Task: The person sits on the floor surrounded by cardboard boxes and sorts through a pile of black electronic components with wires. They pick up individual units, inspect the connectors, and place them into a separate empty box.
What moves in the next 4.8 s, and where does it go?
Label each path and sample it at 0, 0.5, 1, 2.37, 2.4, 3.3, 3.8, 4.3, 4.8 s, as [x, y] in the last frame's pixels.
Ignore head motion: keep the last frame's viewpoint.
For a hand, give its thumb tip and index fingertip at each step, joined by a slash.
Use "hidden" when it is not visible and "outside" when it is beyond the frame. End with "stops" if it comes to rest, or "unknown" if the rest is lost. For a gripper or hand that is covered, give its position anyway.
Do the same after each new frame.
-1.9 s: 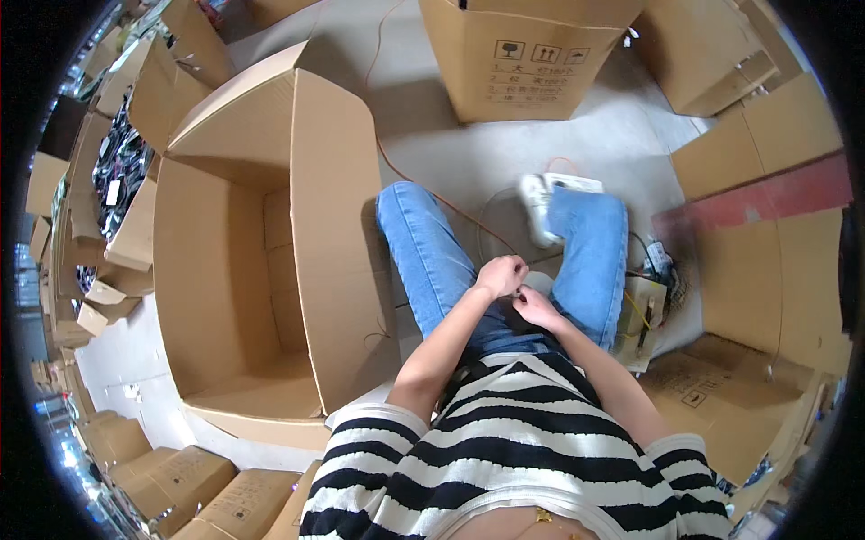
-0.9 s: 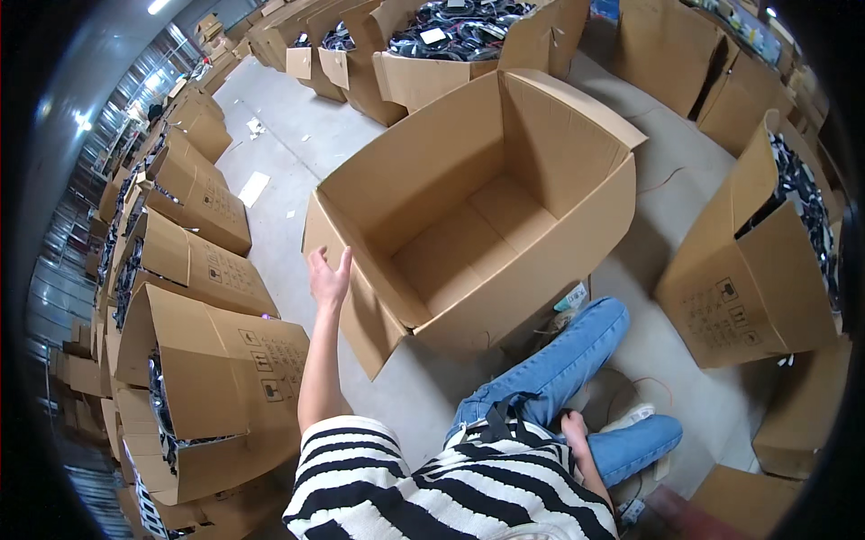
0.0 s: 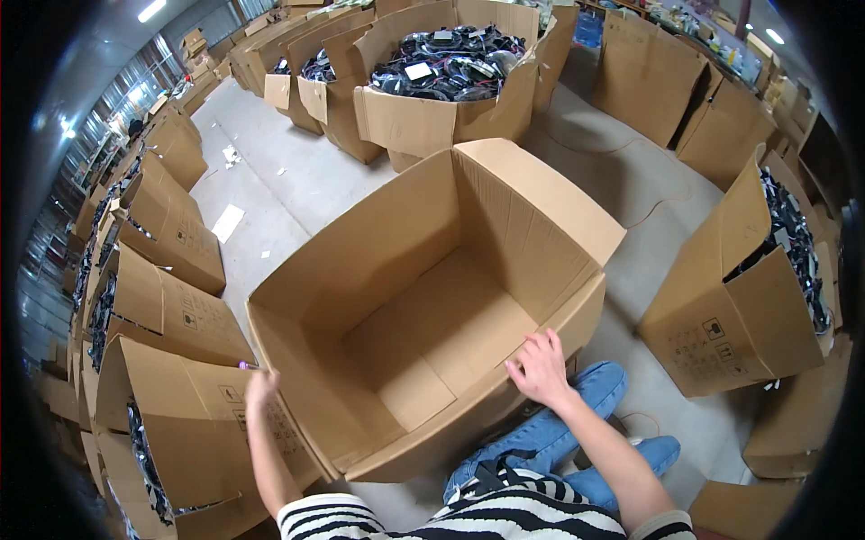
large empty cardboard box: [426, 321] [441, 324] [432, 321] [408, 319] [409, 317] [391, 276] [392, 275] [400, 224] [400, 224]
left hand: [276, 376]/[271, 369] [280, 296]/[267, 308] [208, 294]/[213, 299] [297, 335]/[295, 330] [289, 336]/[287, 330] [378, 395]/[372, 383] [388, 377]/[373, 368] [628, 362]/[614, 359] [766, 210]/[748, 207]
right hand: [510, 364]/[521, 360] [550, 414]/[555, 410] [545, 421]/[550, 416] [484, 371]/[490, 364] [484, 373]/[490, 364] [448, 348]/[460, 327] [514, 394]/[503, 395] [707, 416]/[699, 417] [831, 354]/[825, 370]

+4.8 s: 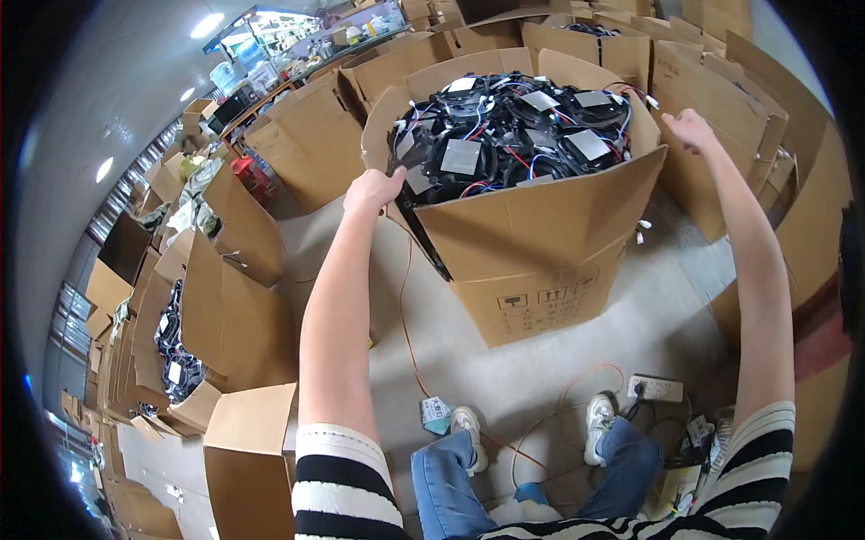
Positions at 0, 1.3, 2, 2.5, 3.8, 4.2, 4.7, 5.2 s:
cardboard box full of black lamp units: [516, 196] [529, 199] [514, 213] [524, 241] [531, 368] [524, 374] [517, 385] [515, 373]
left hand: [400, 171]/[385, 198] [375, 183]/[375, 186] [358, 192]/[351, 206] [357, 233]/[348, 245] [369, 523]/[379, 531] [528, 513]/[528, 502] [530, 532]/[529, 522] [535, 523]/[537, 515]
right hand: [664, 116]/[679, 134] [673, 169]/[678, 166] [651, 138]/[657, 142] [687, 183]/[691, 184] [704, 463]/[709, 458] [702, 469]/[708, 459] [704, 487]/[704, 485] [703, 472]/[703, 466]

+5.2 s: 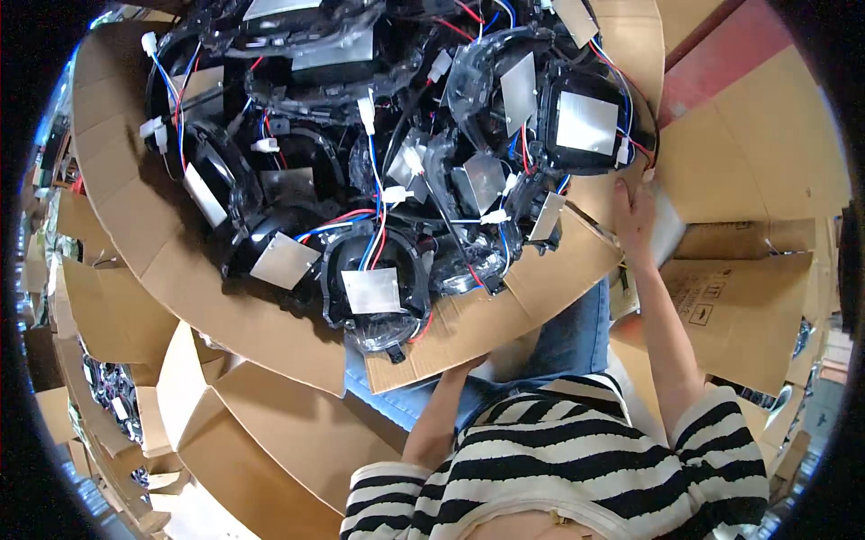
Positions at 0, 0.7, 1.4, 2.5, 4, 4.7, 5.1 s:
cardboard box full of black lamp units: [372, 175] [411, 112] [324, 142] [419, 193] stops
test lead with white plug: hidden hidden hidden [617, 311] [570, 339] [588, 341] [593, 343]
black lamp unit with wires: [466, 266] [466, 266] [466, 266] [466, 266] [466, 266] [501, 254] [484, 253]
left hand: [482, 328]/[480, 320] [417, 340]/[428, 338] [384, 360]/[392, 361] [628, 341]/[624, 337] [524, 280]/[499, 270] [544, 336]/[556, 306] [550, 343]/[567, 313]
right hand: [622, 185]/[619, 185] [610, 187]/[615, 200] [634, 262]/[633, 265] [649, 345]/[634, 316] [584, 345]/[581, 341] [606, 345]/[602, 357] [597, 343]/[596, 344]

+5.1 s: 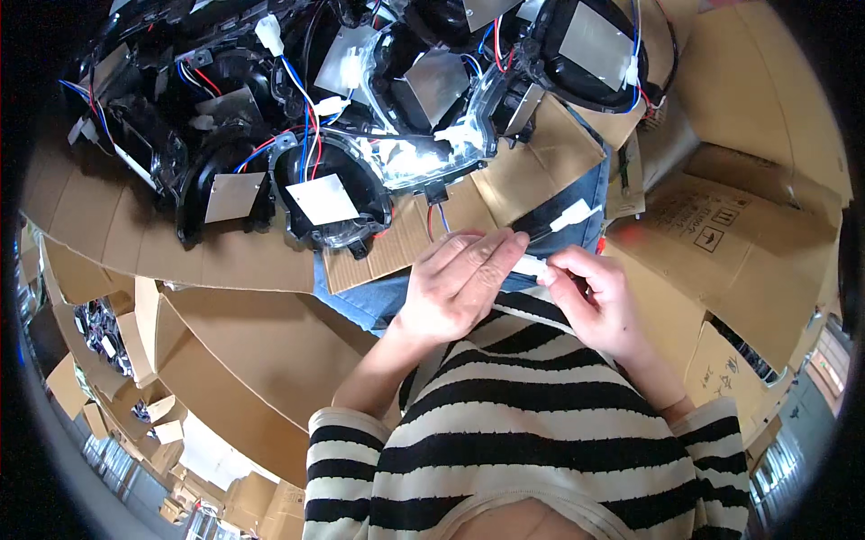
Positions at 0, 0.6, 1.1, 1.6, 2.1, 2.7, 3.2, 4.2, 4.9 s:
test lead with white plug: [543, 273] [571, 318] [553, 296] [571, 323] [560, 309] [587, 306] [515, 333] [510, 328] [532, 370]
black lamp unit with wires: [426, 162] [435, 180] [435, 182] [442, 186] [443, 187] [434, 221] [187, 395] hidden hidden
black lamp unit with wires: [326, 198] [326, 198] [326, 198] [326, 198] [326, 198] [326, 198] [326, 198] [326, 198] [346, 254]
left hand: [497, 264]/[515, 238] [474, 305]/[483, 294] [481, 324]/[492, 311] [474, 310]/[486, 303] [476, 313]/[487, 304] [320, 393]/[329, 368] [174, 450]/[171, 444] [302, 380]/[301, 396] [299, 254]/[331, 228]
right hand: [547, 274]/[547, 275] [593, 318]/[585, 317] [573, 316]/[576, 313] [592, 322]/[588, 321] [578, 315]/[581, 310] [592, 312]/[590, 302] [536, 335]/[535, 328] [530, 327]/[530, 323] [551, 368]/[552, 364]

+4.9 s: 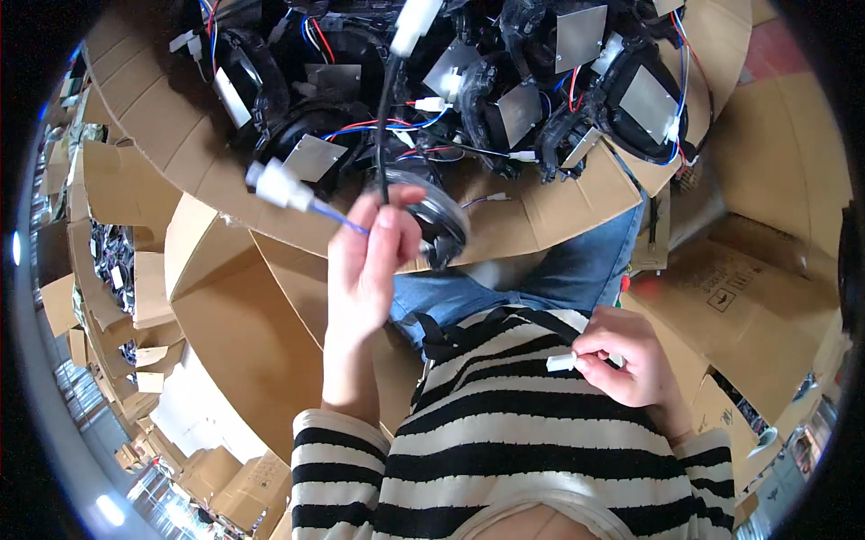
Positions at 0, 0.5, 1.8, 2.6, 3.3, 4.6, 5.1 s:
test lead with white plug: [561, 362] [533, 369] [630, 352] [604, 367] [605, 355] [508, 340] [507, 331]
black lamp unit with wires: [426, 220] [454, 238] [485, 269] [482, 249] [432, 257] hidden hidden
black lamp unit with wires: [309, 150] [309, 150] [309, 150] [309, 150] [309, 150] [306, 124] [398, 222]
left hand: [387, 206]/[416, 196] [495, 280]/[497, 209] [496, 366]/[514, 353] [490, 325]/[508, 295] [456, 387]/[459, 359] [299, 158]/[294, 146] [319, 193]/[344, 178]
right hand: [578, 364]/[580, 358] [558, 372]/[561, 363] [642, 345]/[642, 335] [623, 362]/[625, 358] [609, 350]/[609, 345] [520, 346]/[522, 340] [523, 335]/[525, 334]

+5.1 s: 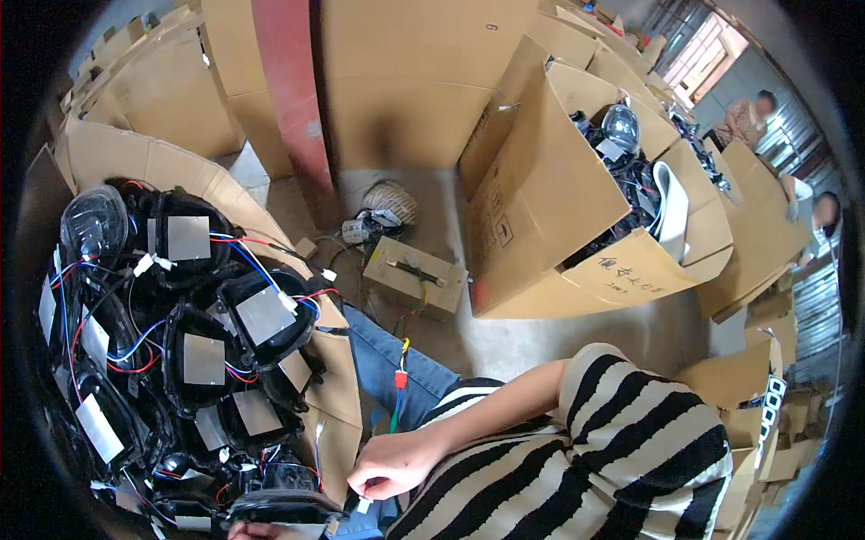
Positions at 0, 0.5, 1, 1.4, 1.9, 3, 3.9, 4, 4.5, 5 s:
test lead with white plug: [364, 505] [352, 498] [351, 482] [353, 481] [348, 476] [360, 478] [352, 491] [352, 490] [359, 491] [368, 490]
black lamp unit with wires: [284, 510] [311, 465] [279, 457] [265, 493] [260, 486] [271, 485] [271, 495] [272, 493] [275, 491] [277, 482]
left hand: [237, 537]/[239, 522] [265, 498]/[253, 480] [295, 488]/[292, 475] [319, 502]/[317, 489] [329, 505]/[321, 498] [349, 505]/[343, 496] [338, 535]/[348, 526] [340, 534]/[350, 528] [351, 535]/[359, 531] [351, 529]/[360, 529]
right hand: [373, 497]/[376, 493] [360, 493]/[362, 488] [365, 475]/[358, 469] [361, 472]/[356, 469] [354, 471]/[356, 467] [367, 470]/[369, 468] [354, 477]/[347, 474] [356, 476]/[348, 475] [368, 475]/[360, 475] [375, 473]/[363, 476]

